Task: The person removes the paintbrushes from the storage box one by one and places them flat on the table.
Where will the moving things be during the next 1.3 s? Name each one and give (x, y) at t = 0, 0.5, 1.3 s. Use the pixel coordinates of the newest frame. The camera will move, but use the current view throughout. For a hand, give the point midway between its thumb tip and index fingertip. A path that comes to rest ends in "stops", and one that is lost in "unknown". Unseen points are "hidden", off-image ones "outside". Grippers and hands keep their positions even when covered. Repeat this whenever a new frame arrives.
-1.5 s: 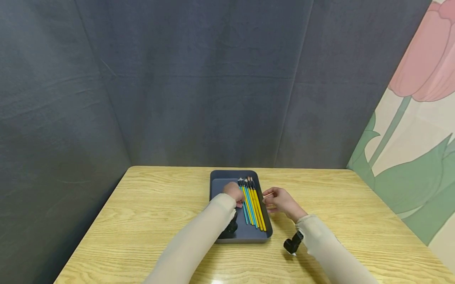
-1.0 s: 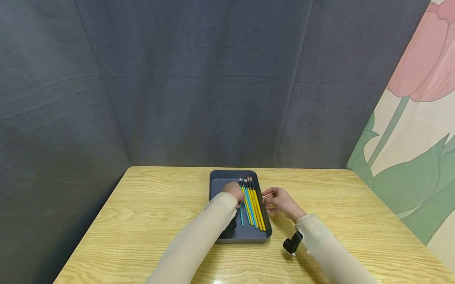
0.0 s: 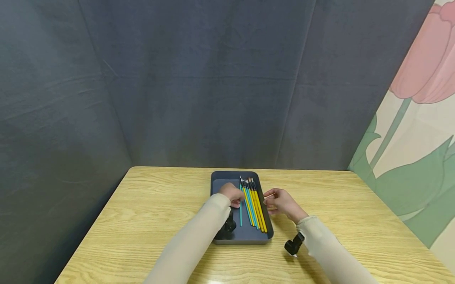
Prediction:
thin teal paintbrush: (241, 202) (240, 197) (210, 183)
left hand: (246, 200) (246, 195) (216, 180)

